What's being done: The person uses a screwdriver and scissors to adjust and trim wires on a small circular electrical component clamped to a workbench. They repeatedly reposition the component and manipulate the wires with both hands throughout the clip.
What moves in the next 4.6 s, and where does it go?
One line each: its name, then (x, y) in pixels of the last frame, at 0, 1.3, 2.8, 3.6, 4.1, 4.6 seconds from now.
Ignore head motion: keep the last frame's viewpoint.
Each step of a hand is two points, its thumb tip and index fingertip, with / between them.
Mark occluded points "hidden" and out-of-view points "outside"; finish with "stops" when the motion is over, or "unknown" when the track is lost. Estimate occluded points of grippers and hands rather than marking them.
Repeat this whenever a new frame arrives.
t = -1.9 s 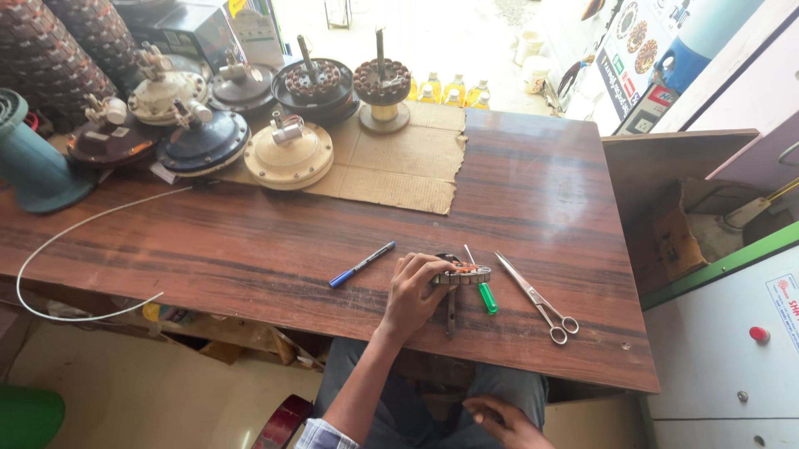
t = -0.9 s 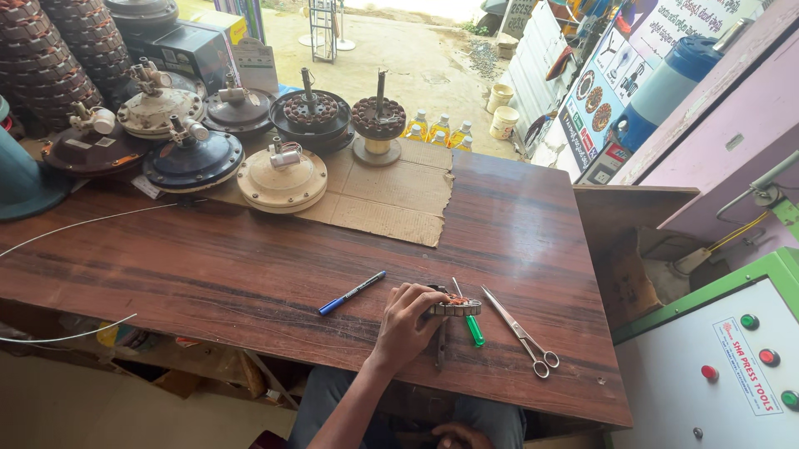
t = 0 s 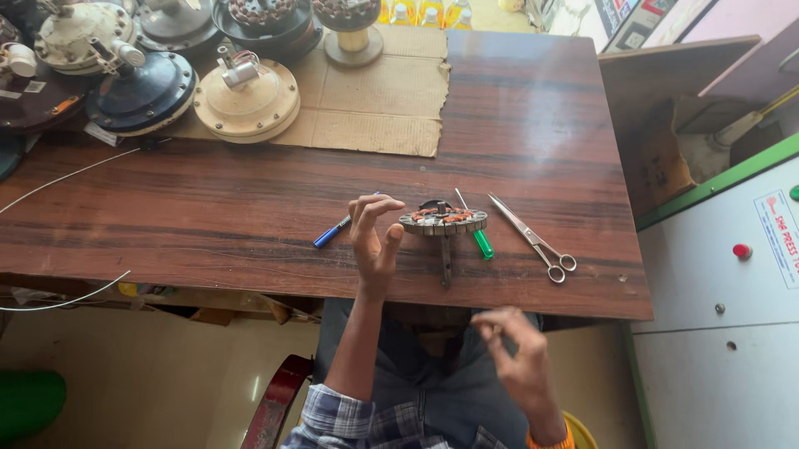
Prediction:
round metal fan stator with copper windings: (443, 222) (453, 225) (450, 225) (467, 223) (460, 223) (459, 222)
left hand: (409, 226)/(404, 203) (452, 237)/(445, 213) (468, 216)/(468, 203) (469, 210)/(465, 202) (457, 211)/(468, 201) (444, 212)/(457, 201)
right hand: (481, 327)/(476, 317) (507, 262)/(486, 255) (488, 209)/(462, 208) (513, 255)/(490, 254) (487, 247)/(476, 257) (470, 271)/(464, 281)

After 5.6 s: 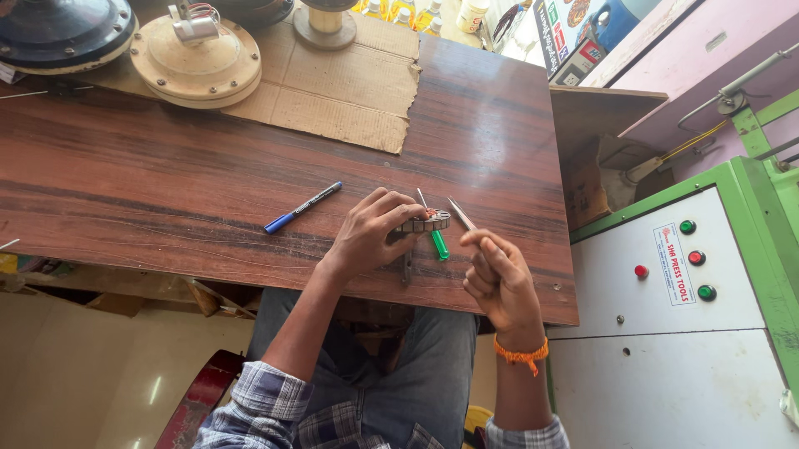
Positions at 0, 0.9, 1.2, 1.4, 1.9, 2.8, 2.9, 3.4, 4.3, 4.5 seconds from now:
round metal fan stator with copper windings: (421, 223) (420, 218) (415, 219) (414, 218) (410, 218) (401, 218) (411, 219) (412, 224) (406, 225) (405, 226)
left hand: (418, 237)/(426, 211) (414, 200)/(422, 199) (404, 206)/(416, 202) (405, 206)/(417, 204) (394, 205)/(412, 214) (396, 206)/(413, 207) (405, 212)/(412, 199) (417, 238)/(424, 213) (403, 246)/(403, 202) (404, 243)/(407, 205)
right hand: (491, 242)/(466, 243) (460, 174)/(442, 185) (430, 236)/(421, 246) (429, 251)/(421, 260) (426, 280)/(424, 273) (445, 294)/(442, 287) (448, 295)/(445, 288) (452, 292)/(449, 286) (400, 252)/(410, 241) (386, 255)/(396, 243)

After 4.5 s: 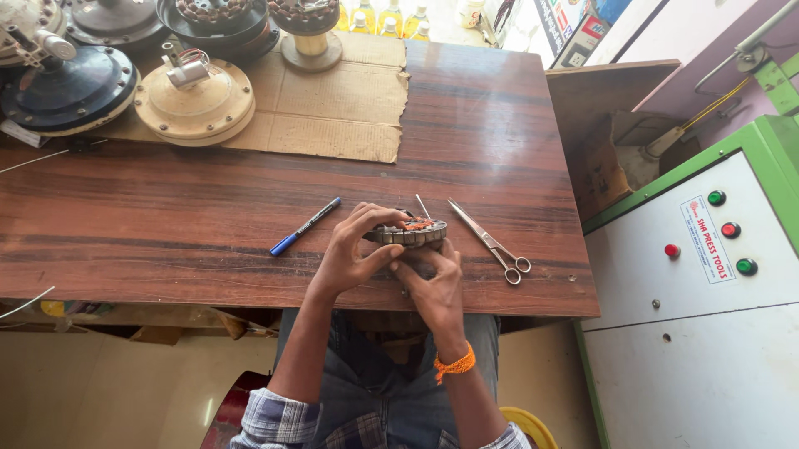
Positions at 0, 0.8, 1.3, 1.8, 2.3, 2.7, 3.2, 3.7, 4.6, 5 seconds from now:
left hand: (407, 251)/(405, 213) (422, 255)/(415, 219) (417, 245)/(413, 222) (417, 244)/(413, 222) (428, 214)/(428, 196) (412, 220)/(424, 212) (407, 224)/(422, 216) (407, 223)/(421, 214) (427, 247)/(433, 218) (418, 247)/(424, 221)
right hand: (394, 265)/(403, 251) (467, 277)/(455, 278) (468, 265)/(451, 265) (458, 211)/(435, 204) (449, 191)/(432, 178) (449, 220)/(446, 220) (426, 251)/(423, 238) (435, 243)/(424, 226) (455, 266)/(448, 252) (455, 247)/(444, 240)

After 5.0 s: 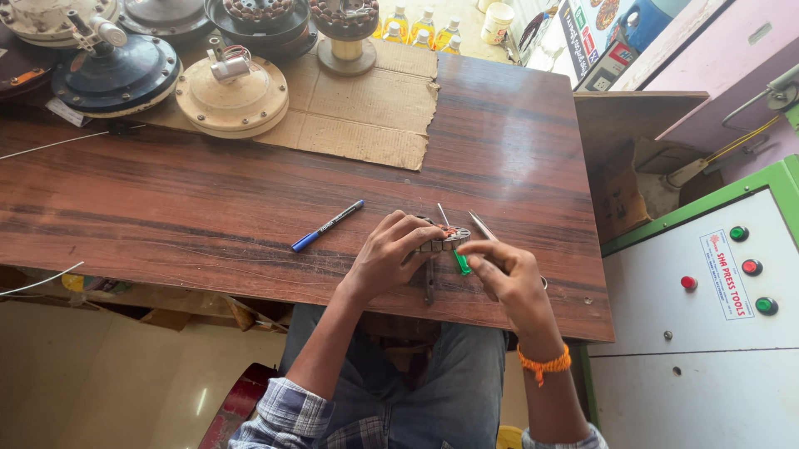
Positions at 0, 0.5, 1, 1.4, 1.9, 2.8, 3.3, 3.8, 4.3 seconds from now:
left hand: (435, 256)/(444, 231) (435, 256)/(442, 230) (442, 256)/(444, 230) (452, 223)/(454, 208) (431, 228)/(446, 222) (438, 254)/(443, 230) (437, 254)/(442, 228) (447, 247)/(440, 219) (436, 228)/(444, 220)
right hand: (472, 259)/(461, 252) (517, 262)/(477, 243) (488, 247)/(467, 212) (463, 252)/(443, 218) (460, 273)/(444, 248) (484, 284)/(472, 279) (484, 256)/(459, 249) (480, 214)/(452, 204) (466, 248)/(446, 241)

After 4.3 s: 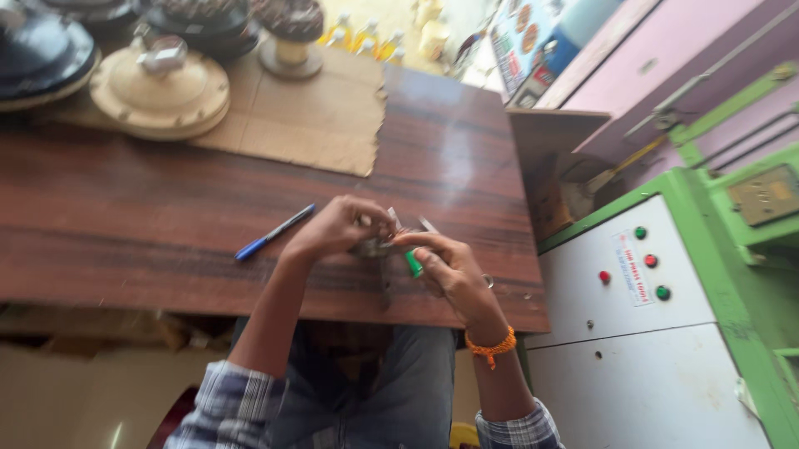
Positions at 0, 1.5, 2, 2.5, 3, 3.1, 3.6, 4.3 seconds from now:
round metal fan stator with copper windings: (380, 246) (394, 246) (393, 244) (393, 243) (385, 243) (379, 244) (384, 243) (395, 244)
left hand: (388, 232)/(395, 225) (397, 261)/(399, 232) (386, 258)/(392, 236) (386, 257)/(388, 234) (388, 226)/(398, 214) (384, 229)/(395, 220) (393, 226)/(393, 231) (392, 259)/(403, 231)
right hand: (418, 251)/(398, 245) (425, 297)/(419, 292) (446, 269)/(430, 261) (442, 229)/(411, 212) (404, 257)/(388, 228) (401, 263)/(390, 234) (403, 276)/(396, 263) (444, 278)/(435, 273)

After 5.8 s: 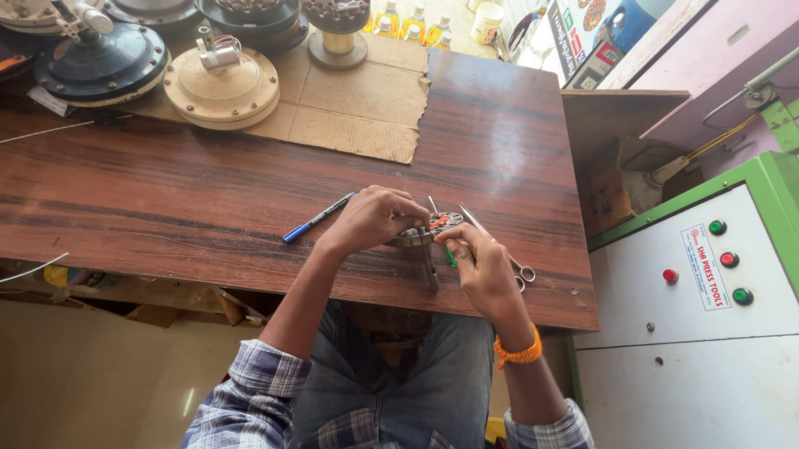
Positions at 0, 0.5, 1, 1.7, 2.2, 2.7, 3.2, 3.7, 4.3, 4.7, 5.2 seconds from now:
left hand: (420, 224)/(429, 217) (426, 226)/(432, 211) (418, 251)/(435, 226) (430, 248)/(428, 220) (425, 226)/(436, 218) (421, 225)/(433, 217) (427, 254)/(436, 225) (430, 253)/(437, 226) (432, 251)/(438, 224) (441, 218)/(444, 208) (425, 226)/(437, 216)
right hand: (449, 242)/(442, 238) (443, 271)/(431, 256) (460, 278)/(451, 275) (466, 231)/(437, 215) (449, 236)/(434, 231) (428, 283)/(417, 267) (478, 271)/(471, 266) (458, 222)/(452, 221) (459, 199)/(456, 198) (445, 194)/(446, 192) (435, 243)/(435, 240)

